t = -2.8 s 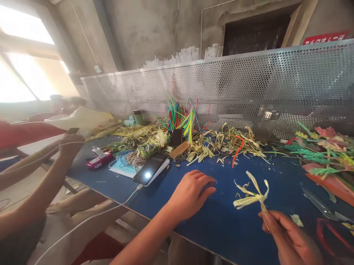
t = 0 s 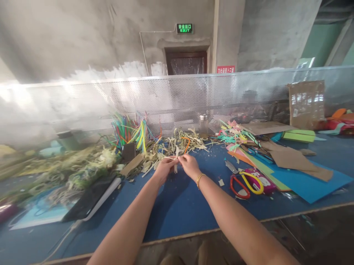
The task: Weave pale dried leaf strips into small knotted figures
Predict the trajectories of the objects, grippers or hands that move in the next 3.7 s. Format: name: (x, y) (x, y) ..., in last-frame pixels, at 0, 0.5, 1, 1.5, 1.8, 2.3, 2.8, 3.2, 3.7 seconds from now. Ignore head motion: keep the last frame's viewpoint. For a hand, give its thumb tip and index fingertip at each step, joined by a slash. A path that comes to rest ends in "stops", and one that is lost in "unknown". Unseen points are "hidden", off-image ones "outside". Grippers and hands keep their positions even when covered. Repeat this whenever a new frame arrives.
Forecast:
right hand: (180, 157)/(179, 163) (176, 162)/(175, 167) (181, 160)/(179, 165) (179, 157)/(179, 160) (178, 158)/(179, 161) (178, 160)/(181, 164) (181, 157)/(182, 161) (184, 155)/(187, 151) (178, 158)/(177, 160)

